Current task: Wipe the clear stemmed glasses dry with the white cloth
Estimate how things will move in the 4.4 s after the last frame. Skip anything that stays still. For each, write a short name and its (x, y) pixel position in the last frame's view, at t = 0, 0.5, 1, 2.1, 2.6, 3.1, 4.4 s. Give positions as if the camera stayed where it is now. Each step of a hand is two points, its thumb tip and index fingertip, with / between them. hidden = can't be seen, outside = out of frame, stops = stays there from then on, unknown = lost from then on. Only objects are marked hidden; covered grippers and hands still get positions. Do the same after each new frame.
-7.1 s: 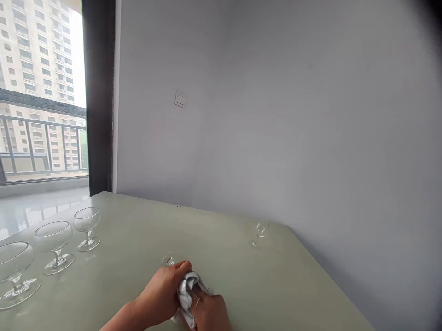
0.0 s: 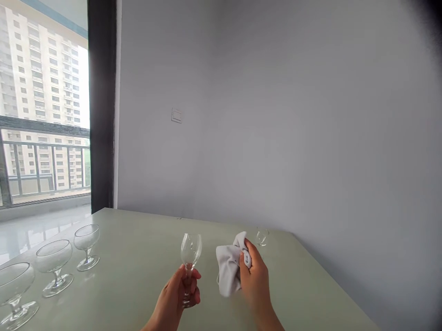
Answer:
white cloth: (231, 265) (207, 257) (194, 272) (201, 263) (194, 287) (179, 287) (204, 274)
clear stemmed glass: (190, 265) (194, 278) (200, 288) (193, 286) (190, 280) hidden (165, 267)
left hand: (186, 265)/(197, 279) (191, 279)/(198, 284) (194, 287)/(198, 309) (194, 283)/(196, 287) (190, 291)/(187, 293) unknown
right hand: (243, 253)/(243, 240) (206, 272)/(206, 249) (218, 259)/(200, 274) (193, 291)/(187, 277) (205, 271)/(191, 279) (179, 298)/(183, 281) (203, 273)/(199, 275)

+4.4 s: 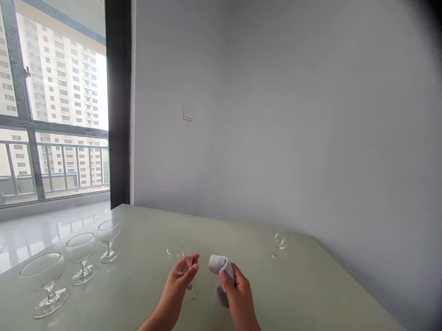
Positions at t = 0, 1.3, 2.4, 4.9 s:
white cloth: (221, 274) (202, 310) (181, 305) (213, 300)
clear stemmed glass: (182, 264) (186, 268) (177, 266) (291, 249)
left hand: (197, 262)/(197, 264) (195, 263)/(201, 266) (188, 260)/(186, 285) (184, 258)/(181, 253)
right hand: (220, 273)/(215, 274) (206, 286)/(191, 298) (188, 309)/(184, 314) unknown

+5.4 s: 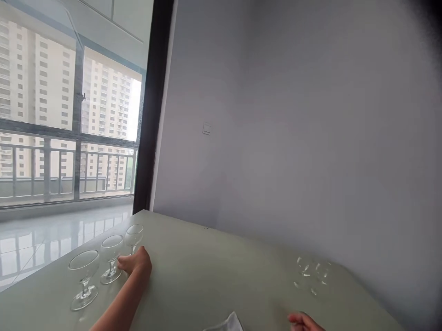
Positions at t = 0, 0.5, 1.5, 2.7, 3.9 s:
white cloth: (228, 324) outside (266, 304) hidden (253, 325)
clear stemmed glass: (133, 242) (154, 237) (233, 293) (249, 320) (246, 318)
left hand: (137, 245)/(124, 250) (161, 238)/(160, 242) (228, 303)/(224, 301) outside/(244, 315) (233, 320)/(234, 318)

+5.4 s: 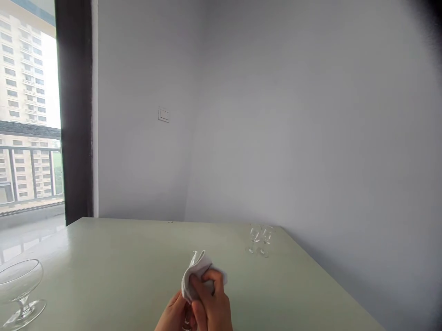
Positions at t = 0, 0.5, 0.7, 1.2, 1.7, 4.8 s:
white cloth: (200, 276) (192, 273) (194, 273) (189, 278) (190, 286) (177, 321)
clear stemmed glass: (193, 285) (192, 283) (189, 282) (187, 277) (179, 269) (276, 242)
left hand: (194, 281)/(193, 305) (186, 277)/(192, 294) (183, 276)/(186, 288) (183, 279)/(187, 270) (181, 273)/(188, 268) (153, 263)/(150, 255)
right hand: (196, 301)/(189, 279) (207, 263)/(198, 277) (199, 279)/(192, 282) (192, 284)/(183, 295) (183, 303)/(179, 299) unknown

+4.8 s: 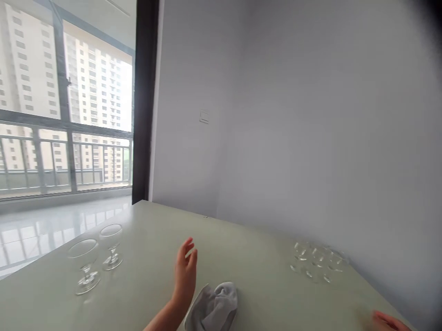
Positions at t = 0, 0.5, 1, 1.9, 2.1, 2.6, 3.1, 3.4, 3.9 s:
white cloth: (214, 308) (214, 308) (214, 308) (249, 275) (233, 274) (231, 288) (228, 298) (220, 296) (214, 292)
clear stemmed glass: (111, 246) hidden hidden (209, 261) (212, 266) (217, 276) (218, 276) (216, 288) (211, 284)

